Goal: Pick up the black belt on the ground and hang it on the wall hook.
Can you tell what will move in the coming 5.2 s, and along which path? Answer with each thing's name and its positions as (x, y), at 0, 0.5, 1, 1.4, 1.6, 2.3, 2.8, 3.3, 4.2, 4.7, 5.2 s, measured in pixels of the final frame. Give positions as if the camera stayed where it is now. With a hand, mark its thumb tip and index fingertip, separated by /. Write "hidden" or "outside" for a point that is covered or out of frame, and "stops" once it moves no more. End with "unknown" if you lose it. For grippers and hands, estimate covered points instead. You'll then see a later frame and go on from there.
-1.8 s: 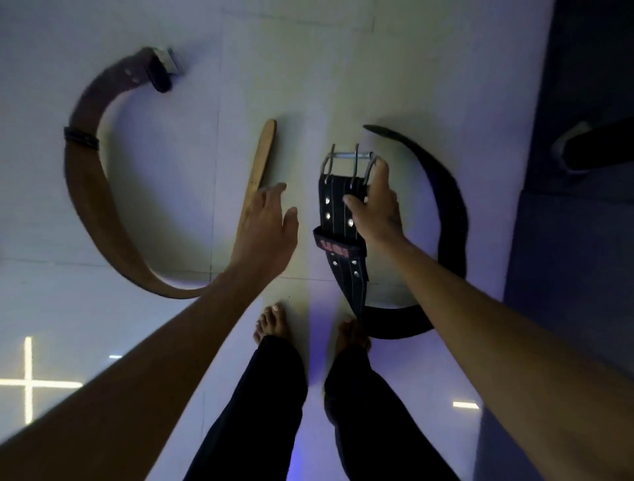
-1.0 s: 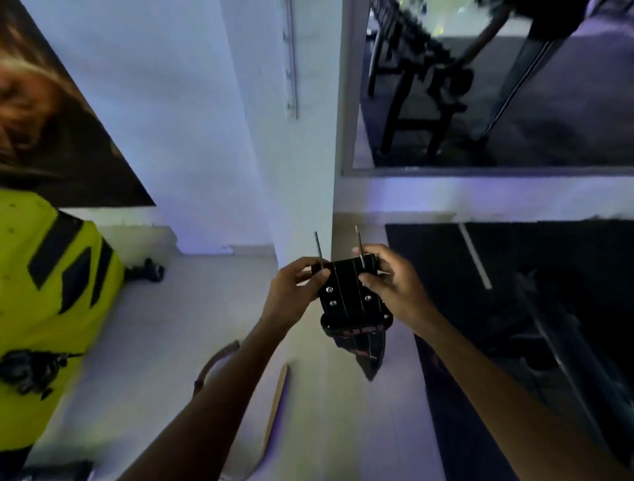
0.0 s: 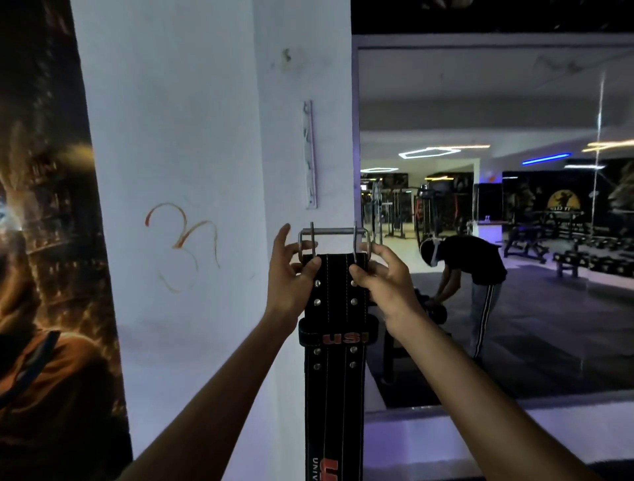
black weightlifting belt with red USI logo: (335, 367) (340, 329) (346, 314) (336, 323) (333, 323) (339, 317) (341, 304) (343, 311) (347, 313) (348, 319) (348, 309)
left hand: (315, 260)/(294, 226) (318, 215)/(318, 210) (319, 189)/(317, 185) (315, 192)/(314, 188) (312, 192)/(310, 189) (309, 192)/(308, 188) (316, 189)/(318, 190) (319, 272)/(324, 267) (335, 309)/(333, 320) (319, 297)/(330, 307) (318, 211)/(316, 196)
right hand: (351, 269)/(357, 250) (353, 225)/(356, 219) (358, 286)/(356, 280) (344, 386)/(345, 381) (344, 367)/(346, 358) (353, 316)/(353, 302) (343, 188)/(345, 190) (340, 191)/(343, 193) (354, 183)/(355, 183) (352, 203)/(353, 203) (348, 205)/(353, 194)

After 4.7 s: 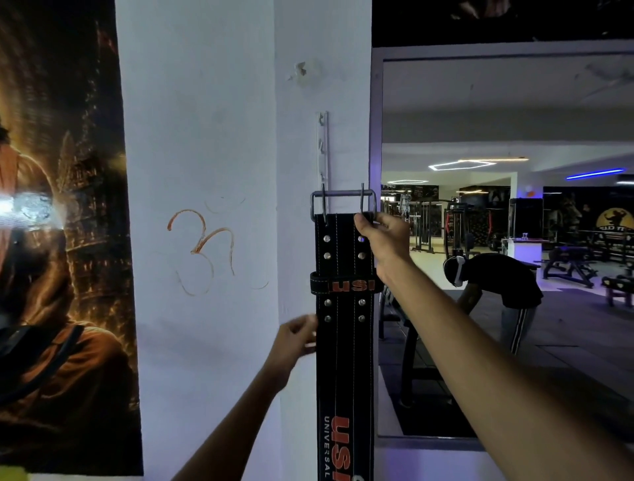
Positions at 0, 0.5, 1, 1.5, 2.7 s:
black weightlifting belt with red USI logo: (345, 342) (345, 331) (347, 299) (323, 278) (318, 297)
left hand: (318, 315)/(330, 326) (321, 225)/(320, 209) (327, 216)/(324, 205) (309, 200)/(308, 198) (302, 235)/(300, 235)
right hand: (356, 218)/(359, 218) (352, 220)/(359, 208) (349, 210)/(352, 204) (331, 201)/(334, 198) (331, 242)/(328, 238)

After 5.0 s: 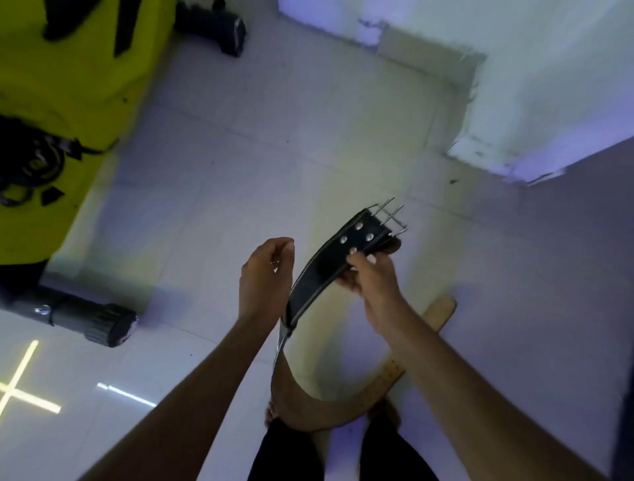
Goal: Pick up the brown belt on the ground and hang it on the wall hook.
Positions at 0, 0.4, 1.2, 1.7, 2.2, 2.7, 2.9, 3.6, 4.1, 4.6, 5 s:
brown and black Rishi Fitness belt: (284, 377) (484, 462) hidden hidden hidden hidden hidden hidden hidden hidden hidden
right hand: (348, 258)/(351, 247) outside unknown

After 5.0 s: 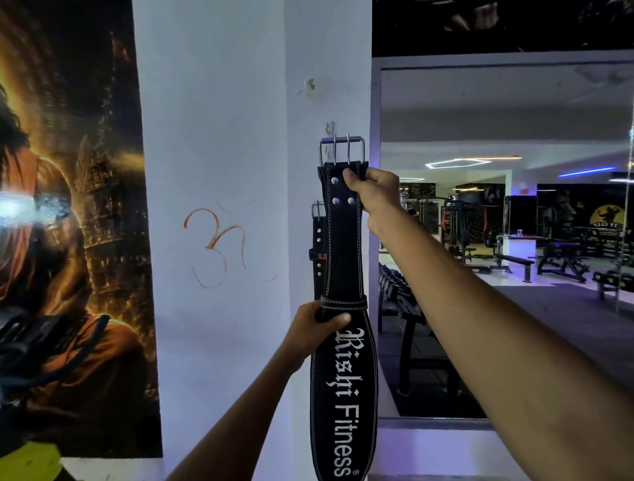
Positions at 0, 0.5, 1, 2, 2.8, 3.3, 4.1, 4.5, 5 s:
brown and black Rishi Fitness belt: (345, 325) (350, 334) (356, 338) (337, 260) (329, 240) (329, 238) (333, 241) (328, 241) (327, 246)
left hand: (347, 319)/(345, 313) (343, 298)/(341, 296) (340, 212)/(331, 205) (321, 179)/(325, 171) (319, 163)/(319, 155) (324, 155)/(326, 162) (322, 158)/(323, 165) (323, 162)/(323, 162) (310, 176)/(305, 174)
right hand: (343, 174)/(348, 182) (353, 189)/(356, 188) (360, 215)/(367, 206) (334, 179)/(333, 170) (329, 162)/(335, 154) (329, 164)/(327, 155) (330, 166)/(331, 157) (329, 171)/(334, 157) (335, 179)/(336, 166)

